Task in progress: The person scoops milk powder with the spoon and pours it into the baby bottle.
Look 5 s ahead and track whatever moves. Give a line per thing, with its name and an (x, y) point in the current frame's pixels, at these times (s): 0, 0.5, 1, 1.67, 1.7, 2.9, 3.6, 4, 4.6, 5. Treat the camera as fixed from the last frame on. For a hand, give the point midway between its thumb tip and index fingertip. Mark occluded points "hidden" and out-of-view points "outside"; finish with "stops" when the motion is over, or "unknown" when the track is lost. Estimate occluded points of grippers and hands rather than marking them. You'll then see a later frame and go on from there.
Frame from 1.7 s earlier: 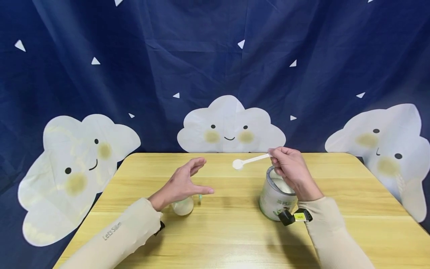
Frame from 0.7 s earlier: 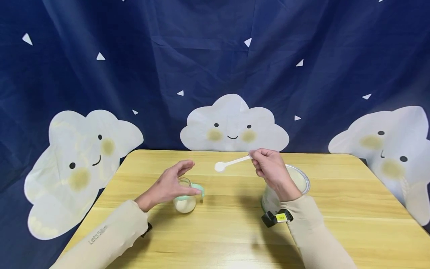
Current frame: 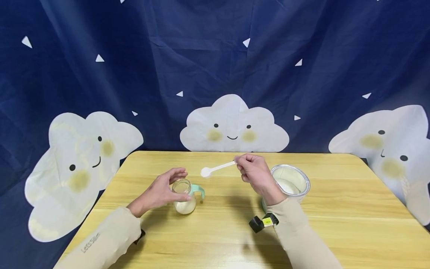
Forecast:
white plastic measuring spoon: (219, 167) (209, 171) (199, 175) (192, 183) (192, 183) (202, 173) (224, 166) (232, 165) (245, 163) (254, 163)
left hand: (187, 184) (185, 188) (184, 191) (184, 190) (184, 191) (189, 183) (201, 179) (206, 178) (215, 178) (222, 179)
right hand: (235, 163) (224, 167) (213, 171) (205, 178) (205, 179) (217, 168) (240, 161) (249, 160) (263, 160) (272, 158)

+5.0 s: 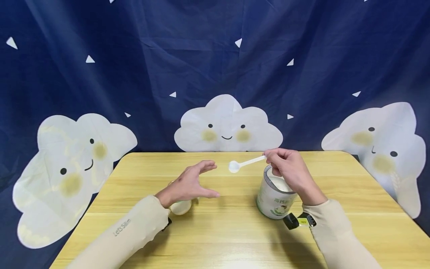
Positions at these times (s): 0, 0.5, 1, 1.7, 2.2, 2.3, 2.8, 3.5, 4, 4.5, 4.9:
white plastic measuring spoon: (248, 162) (260, 162) (272, 162) (287, 164) (293, 168) (292, 171) (288, 175) (280, 175) (283, 177) (292, 173) (293, 175)
left hand: (216, 179) (227, 180) (239, 178) (253, 182) (263, 183) (266, 183) (274, 181) (278, 183) stops
right hand: (265, 157) (276, 157) (289, 157) (305, 161) (312, 163) (311, 163) (297, 172) (281, 170) (290, 172) (311, 168) (312, 170)

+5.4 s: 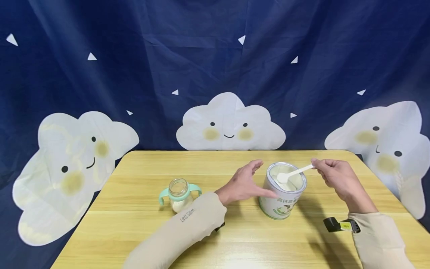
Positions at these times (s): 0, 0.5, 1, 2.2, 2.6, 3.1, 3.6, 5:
white plastic measuring spoon: (296, 172) (297, 169) (294, 165) (268, 160) (258, 158) (247, 160) (236, 161) (200, 170)
left hand: (269, 177) (254, 177) (239, 176) (210, 168) (200, 169) (188, 172) (185, 180) (183, 191)
right hand: (315, 167) (320, 164) (313, 160) (287, 154) (277, 152) (264, 153) (252, 155) (216, 163)

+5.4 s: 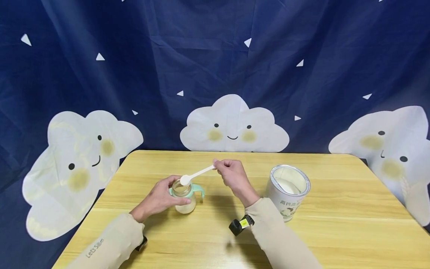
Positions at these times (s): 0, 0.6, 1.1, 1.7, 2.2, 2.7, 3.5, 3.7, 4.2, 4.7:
white plastic measuring spoon: (198, 173) (191, 181) (192, 179) (193, 180) (205, 171) (222, 167) (251, 163) (258, 164) (280, 166) (295, 169)
left hand: (186, 191) (186, 193) (186, 193) (187, 191) (192, 183) (201, 179) (222, 179) (227, 180) (244, 179) (256, 179)
right hand: (213, 167) (203, 173) (205, 175) (207, 176) (221, 167) (239, 162) (268, 158) (276, 159) (299, 161) (314, 165)

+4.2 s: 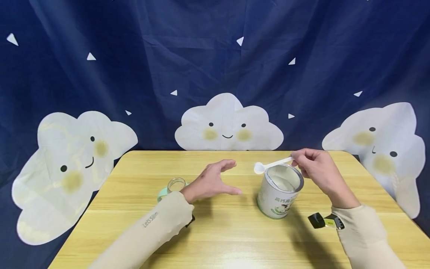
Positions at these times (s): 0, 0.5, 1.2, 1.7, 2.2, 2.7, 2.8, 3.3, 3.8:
white plastic measuring spoon: (273, 164) (288, 167) (291, 171) (288, 173) (285, 178) (281, 180) (282, 178) (292, 173) (293, 176)
left hand: (238, 178) (250, 177) (265, 180) (272, 180) (276, 182) stops
right hand: (292, 159) (307, 162) (309, 165) (299, 169) (290, 176) (286, 179) (290, 175) (311, 168) (311, 170)

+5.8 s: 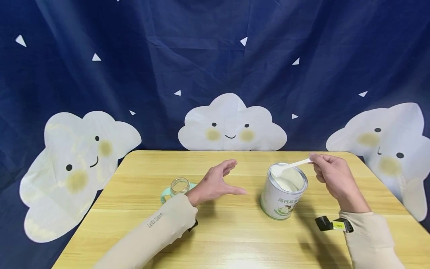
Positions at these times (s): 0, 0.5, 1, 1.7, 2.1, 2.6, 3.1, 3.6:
white plastic measuring spoon: (292, 165) (282, 163) (271, 163) (258, 161) (250, 162) (237, 163) (226, 165) (217, 166)
left hand: (240, 176) (231, 174) (224, 175) (212, 174) (204, 174) (193, 178) (187, 183) (183, 188)
right hand: (309, 160) (299, 157) (288, 157) (275, 155) (266, 155) (253, 156) (242, 159) (233, 161)

